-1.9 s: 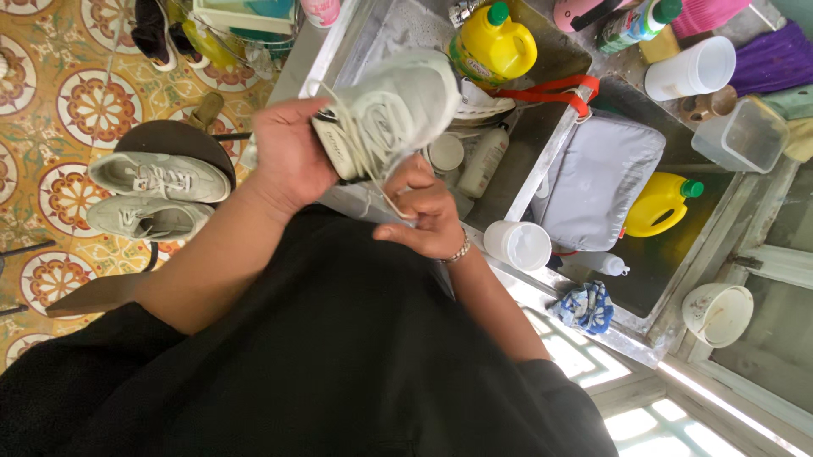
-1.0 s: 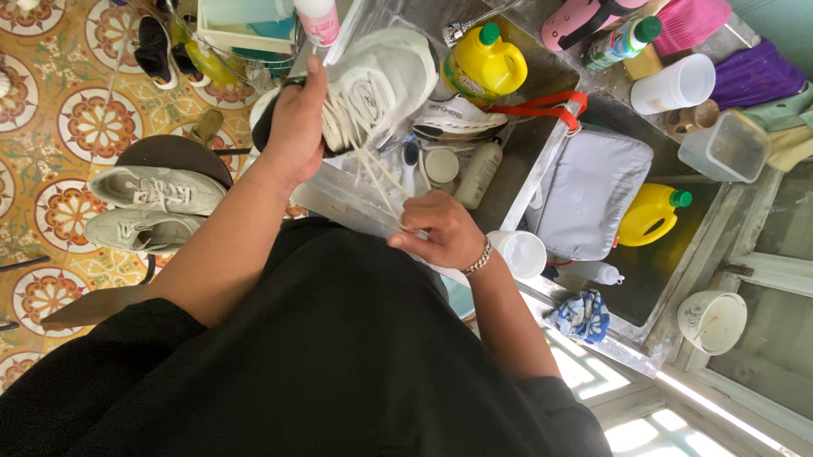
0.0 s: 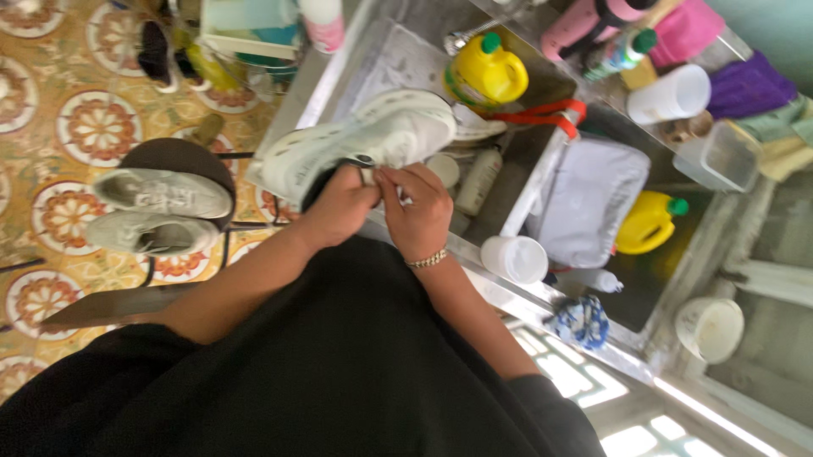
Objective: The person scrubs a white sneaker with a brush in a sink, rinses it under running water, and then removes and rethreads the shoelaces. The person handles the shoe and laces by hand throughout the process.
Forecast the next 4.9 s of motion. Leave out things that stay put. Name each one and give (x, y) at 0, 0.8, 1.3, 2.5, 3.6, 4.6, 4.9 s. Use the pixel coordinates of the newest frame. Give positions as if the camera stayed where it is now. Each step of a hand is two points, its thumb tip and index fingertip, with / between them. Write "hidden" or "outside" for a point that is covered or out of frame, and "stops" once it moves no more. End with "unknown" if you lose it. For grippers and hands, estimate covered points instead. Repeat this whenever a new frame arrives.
white sneaker with black lining: (356, 142) (344, 142) (349, 148) (323, 116) (414, 87) (452, 88) (451, 87)
white shoelace: (386, 157) (366, 161) (373, 130) (314, 107) (419, 110) (468, 122) (469, 124)
left hand: (380, 192)/(389, 189) (346, 187)/(347, 183) (353, 178)/(358, 162) (316, 152)/(323, 129) (397, 72)/(402, 92) (442, 47)/(435, 76) (431, 43)/(430, 69)
right hand: (381, 174)/(387, 171) (402, 151)/(407, 161) (389, 79)/(406, 117) (308, 125)/(312, 116) (431, 147)/(420, 156) (457, 207)/(458, 213) (469, 213)/(471, 209)

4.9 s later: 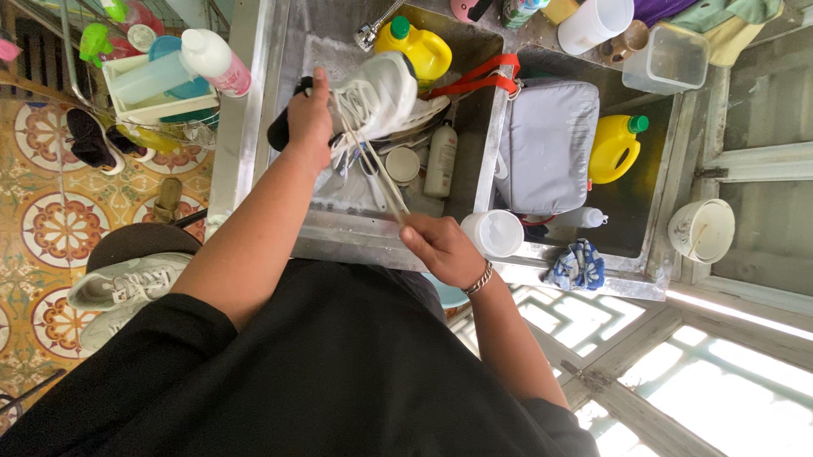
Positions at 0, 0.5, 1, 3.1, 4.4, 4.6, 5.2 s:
white sneaker with black lining: (356, 102) (333, 98) (341, 147) (312, 176) (335, 164) (333, 146) (350, 142)
white shoelace: (366, 150) (370, 148) (352, 161) (311, 167) (353, 180) (334, 181) (360, 182)
left hand: (316, 68)/(330, 89) (291, 81)/(311, 90) (350, 195)/(350, 165) (299, 207)/(308, 194) (338, 165)/(346, 174) (312, 141)/(320, 141) (334, 125)/(340, 128)
right hand: (395, 235)/(399, 228) (438, 218)/(445, 234) (347, 187)/(350, 181) (364, 76)/(355, 40) (360, 201)/(356, 220) (368, 238)/(376, 249) (390, 250)/(400, 269)

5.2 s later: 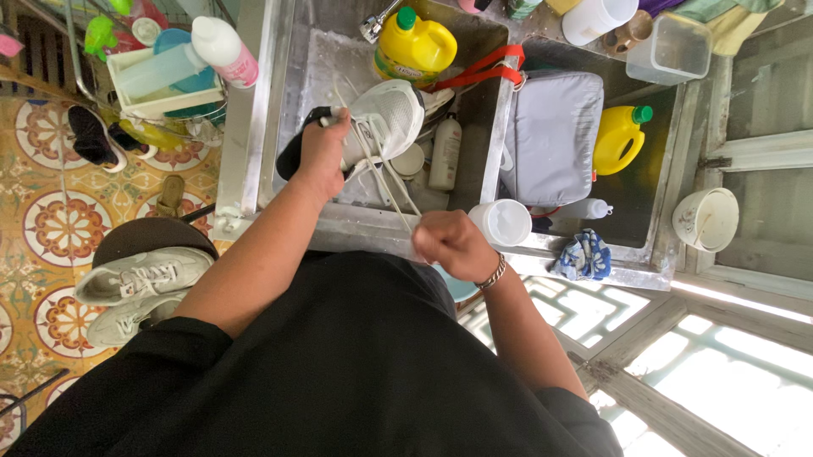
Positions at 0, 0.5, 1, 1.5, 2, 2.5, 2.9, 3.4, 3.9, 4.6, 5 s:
white sneaker with black lining: (362, 127) (357, 116) (349, 112) (369, 143) (352, 151) (345, 161) (350, 162) (355, 185) (329, 174) (326, 172) (337, 173)
white shoelace: (379, 163) (379, 155) (376, 141) (388, 150) (371, 163) (371, 165) (377, 161) (360, 160) (340, 160) (347, 173) (353, 182)
left hand: (346, 109)/(352, 112) (337, 95)/(346, 101) (327, 93)/(338, 99) (383, 188)/(382, 156) (370, 204)/(370, 189) (359, 182)/(359, 167) (351, 194)/(341, 185) (354, 214)/(358, 184) (331, 206)/(331, 187) (339, 191)/(348, 191) (337, 195)/(350, 193)
right hand: (409, 230)/(418, 250) (408, 220)/(414, 236) (435, 221)/(442, 230) (386, 177)/(389, 170) (371, 176)/(369, 193) (390, 170)/(376, 161) (413, 42)/(417, 43) unknown

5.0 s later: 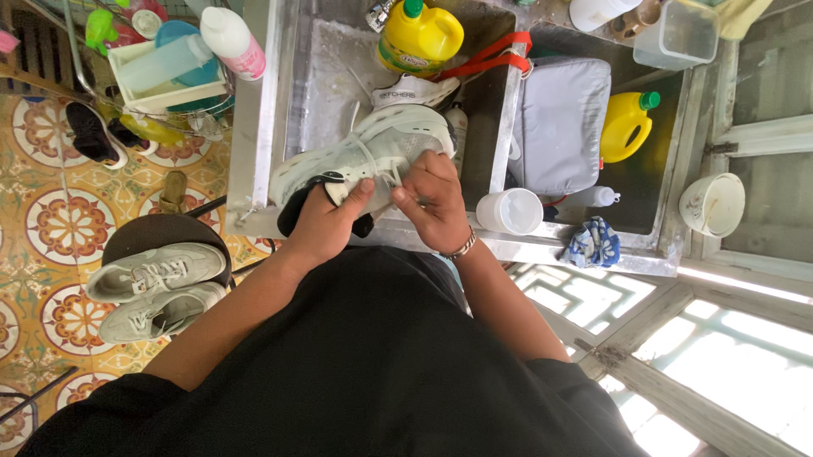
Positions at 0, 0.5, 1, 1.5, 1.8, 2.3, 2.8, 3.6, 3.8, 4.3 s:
white sneaker with black lining: (366, 159) (368, 158) (361, 163) (353, 179) (335, 205) (348, 204) (351, 200) (351, 195) (349, 194) (345, 193)
white shoelace: (384, 168) (391, 170) (399, 165) (375, 180) (355, 200) (361, 199) (360, 189) stops
left hand: (367, 181)/(377, 179) (370, 183)/(374, 175) (380, 186)/(381, 201) (354, 189)/(355, 199) (345, 212)/(329, 217) (344, 189)/(357, 180) (347, 172)/(330, 181) (354, 184)/(333, 169) stops
right hand: (393, 192)/(408, 196) (403, 178)/(420, 183) (420, 158)/(429, 166) (388, 182)/(399, 185) (366, 207)/(375, 207) (369, 208)/(377, 204) (369, 187)/(377, 191) (378, 190)/(382, 194) (379, 194)/(383, 194) (376, 189)/(381, 182)

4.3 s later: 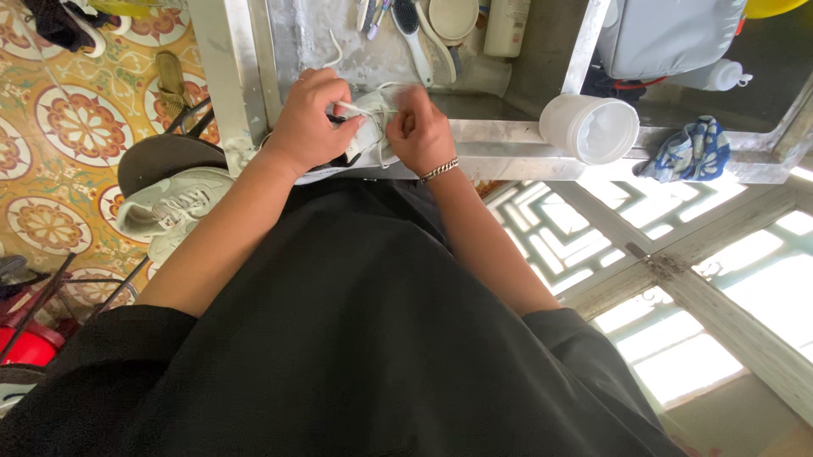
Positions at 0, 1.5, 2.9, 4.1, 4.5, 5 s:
white sneaker with black lining: (356, 132) (353, 151) (346, 153) (372, 142) (351, 166) (331, 186)
white shoelace: (375, 117) (371, 135) (373, 136) (408, 153) (383, 169) (381, 215)
left hand: (360, 119)/(338, 112) (347, 127)/(351, 126) (357, 154)/(326, 159) (375, 157)/(354, 155) (351, 169)/(340, 166) (339, 165)/(311, 164)
right hand: (395, 118)/(400, 108) (386, 138)/(391, 144) (376, 146)/(390, 145) (432, 147)/(442, 149) (401, 195)/(393, 185) (393, 243)/(442, 230)

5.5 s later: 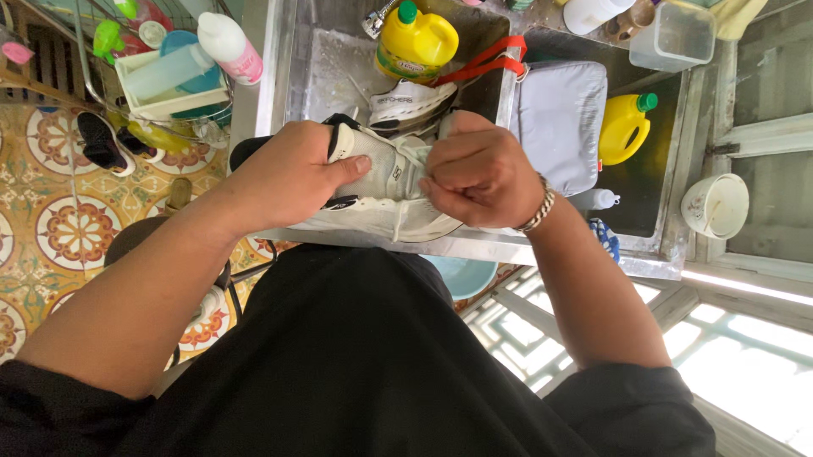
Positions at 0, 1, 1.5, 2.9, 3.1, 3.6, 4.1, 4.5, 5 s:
white sneaker with black lining: (365, 180) (378, 194) (387, 175) (380, 160) (382, 160) (357, 142) (369, 161) (384, 154) (378, 165)
white shoelace: (409, 165) (423, 186) (431, 145) (407, 155) (413, 149) (411, 148) (396, 145) (412, 132) (404, 149)
left hand: (369, 165)/(347, 174) (369, 172)/(355, 176) (391, 152)/(360, 162) (385, 141)/(361, 150) (378, 142)/(366, 146) (339, 124)/(323, 142) (378, 161)/(358, 168) (396, 193)/(394, 153) (395, 196)/(390, 161)
right hand: (428, 187)/(466, 195) (474, 224)/(500, 218) (424, 195)/(426, 170) (413, 180)/(425, 177) (446, 170)/(462, 179) (512, 130)/(529, 119) (400, 178)/(404, 170) (416, 153)/(439, 178) (439, 156)/(459, 188)

